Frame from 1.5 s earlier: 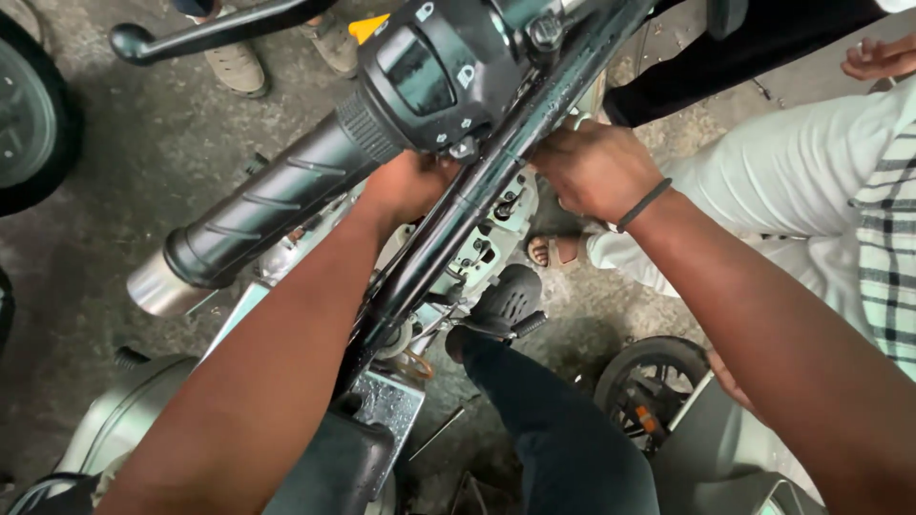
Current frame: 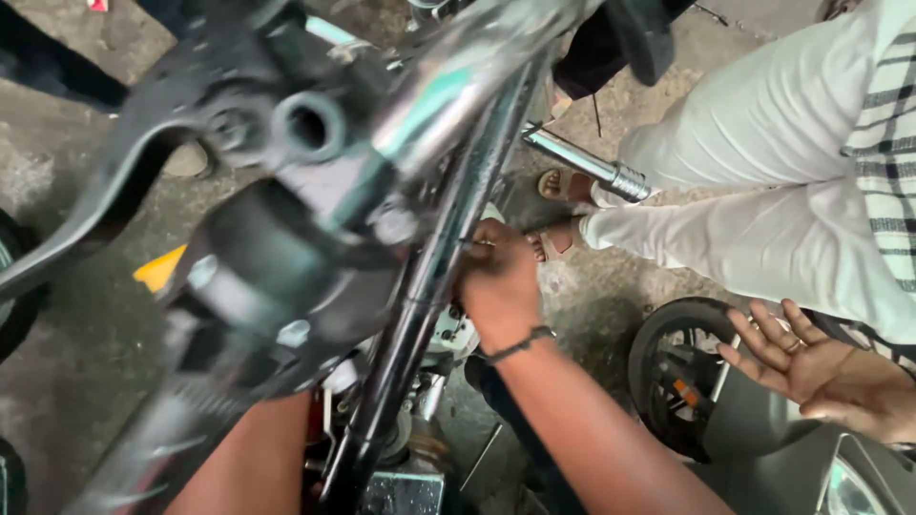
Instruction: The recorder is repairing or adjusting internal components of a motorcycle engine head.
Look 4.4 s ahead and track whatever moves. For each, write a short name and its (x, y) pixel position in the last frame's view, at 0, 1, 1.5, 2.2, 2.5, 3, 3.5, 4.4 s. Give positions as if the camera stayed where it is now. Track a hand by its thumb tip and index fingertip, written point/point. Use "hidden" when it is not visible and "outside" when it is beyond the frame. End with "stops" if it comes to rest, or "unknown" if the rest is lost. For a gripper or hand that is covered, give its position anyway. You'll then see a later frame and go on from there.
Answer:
silver L-shaped hex key: (481, 245) hidden hidden (475, 281) (497, 247) (495, 245) (480, 231) hidden
left hand: (360, 221)/(385, 226) (428, 269)/(436, 260) (436, 261)/(453, 243) (462, 243)/(452, 213) (451, 232)/(448, 206) (395, 267)/(404, 251) (383, 284)/(402, 273) (428, 231)/(456, 220)
right hand: (450, 262)/(449, 241) (468, 237)/(453, 227) (463, 264)/(467, 227) (475, 257)/(482, 272) (512, 256)/(510, 247) (532, 245)/(494, 235) (529, 236)/(484, 227) (499, 241)/(471, 233)

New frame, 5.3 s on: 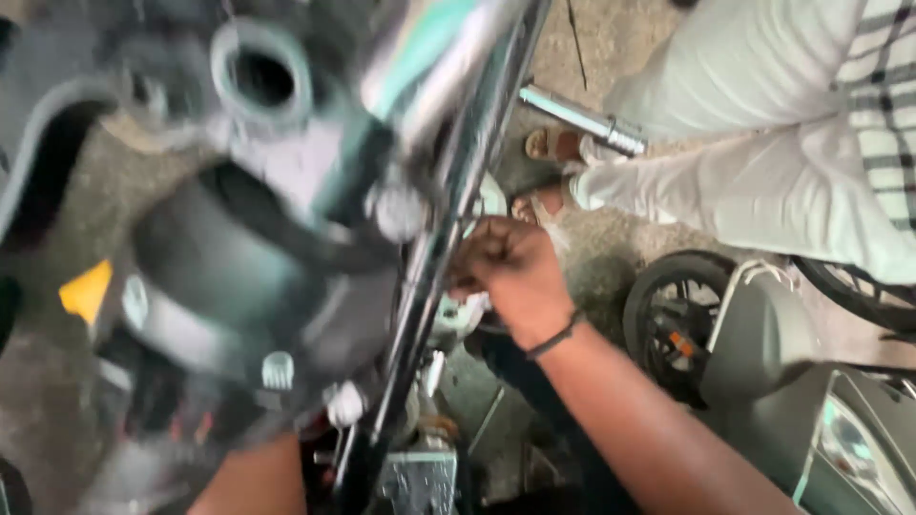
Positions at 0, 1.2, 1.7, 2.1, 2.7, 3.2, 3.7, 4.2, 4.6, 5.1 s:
silver L-shaped hex key: (471, 219) hidden (522, 221) (499, 239) (464, 266) (443, 232) (433, 222) (445, 216) (454, 212) (465, 207)
left hand: (422, 187)/(442, 164) (435, 240)/(434, 216) (433, 242)/(430, 227) (435, 242)/(429, 231) (435, 252)/(422, 238) (363, 258)/(383, 252) (388, 217)/(396, 201) (376, 211)/(373, 203) (417, 265)/(421, 251) (426, 238)/(440, 234)
right hand: (467, 259)/(461, 253) (468, 190)/(454, 156) (493, 212)/(492, 192) (531, 295)/(551, 291) (475, 312)/(471, 254) (412, 260)/(462, 226) (420, 214)/(441, 213) (421, 209)/(390, 178) (440, 246)/(372, 217) (460, 248)/(478, 199)

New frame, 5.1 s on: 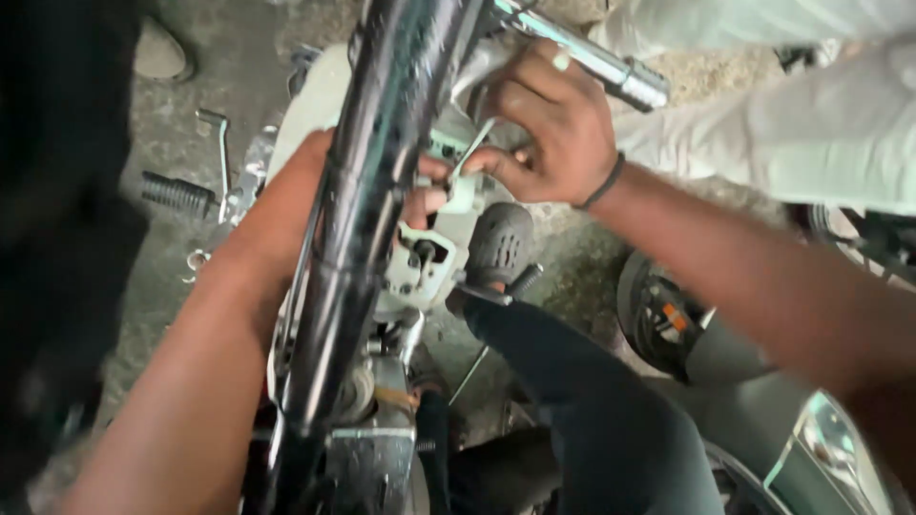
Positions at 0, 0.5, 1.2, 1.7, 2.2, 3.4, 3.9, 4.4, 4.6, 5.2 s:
silver L-shaped hex key: (472, 147) (449, 182) (379, 248) (355, 269) (359, 262) (343, 288) hidden hidden hidden (374, 281)
left hand: (424, 177)/(441, 175) (431, 181)/(422, 162) (340, 184)/(344, 161) unknown
right hand: (461, 195)/(488, 140) (483, 192)/(479, 182) (395, 248)/(393, 238) (388, 263)/(367, 262) (406, 264)/(376, 247) (360, 276)/(350, 271) (407, 264)/(382, 269) unknown

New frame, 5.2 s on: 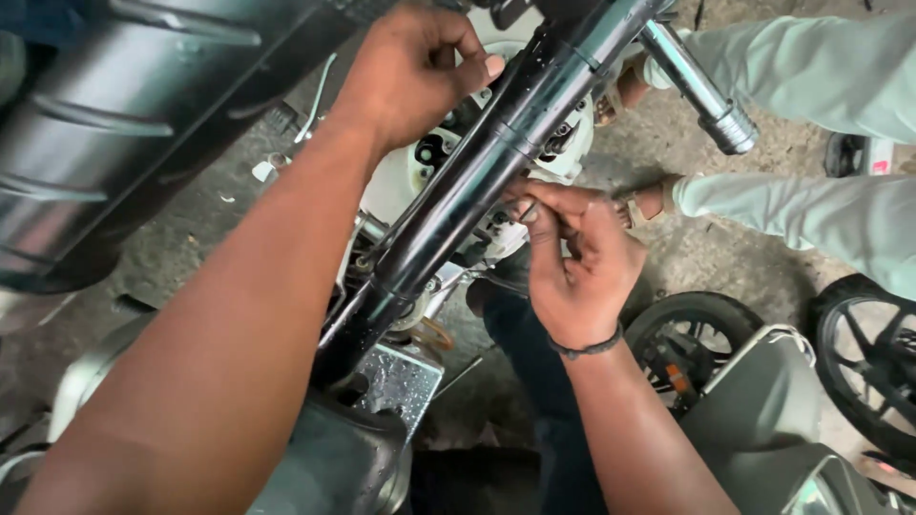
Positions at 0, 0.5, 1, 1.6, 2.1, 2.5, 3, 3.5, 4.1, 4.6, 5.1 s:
silver L-shaped hex key: (528, 212) (517, 234) (505, 205) (530, 179) (536, 268) (500, 217) (509, 217) (505, 213) (569, 160) (522, 193) (529, 167)
left hand: (499, 62)/(468, 62) (499, 65)/(471, 65) (495, 69)/(468, 75) (493, 74)/(468, 81) (497, 72)/(470, 81) (499, 69)/(475, 77) (505, 79)/(477, 81) (478, 85)/(472, 83) (454, 157)/(491, 137) (470, 170)/(501, 145) (476, 172)/(502, 148)
right hand: (541, 205)/(548, 191) (529, 202)/(525, 201) (520, 203)/(524, 201) (509, 195)/(537, 181) (502, 202)/(532, 239) (462, 238)/(506, 208) (502, 218)/(512, 207) (515, 208)/(526, 199) (579, 166)/(585, 159) (530, 166)/(538, 155) (533, 172)/(541, 159)

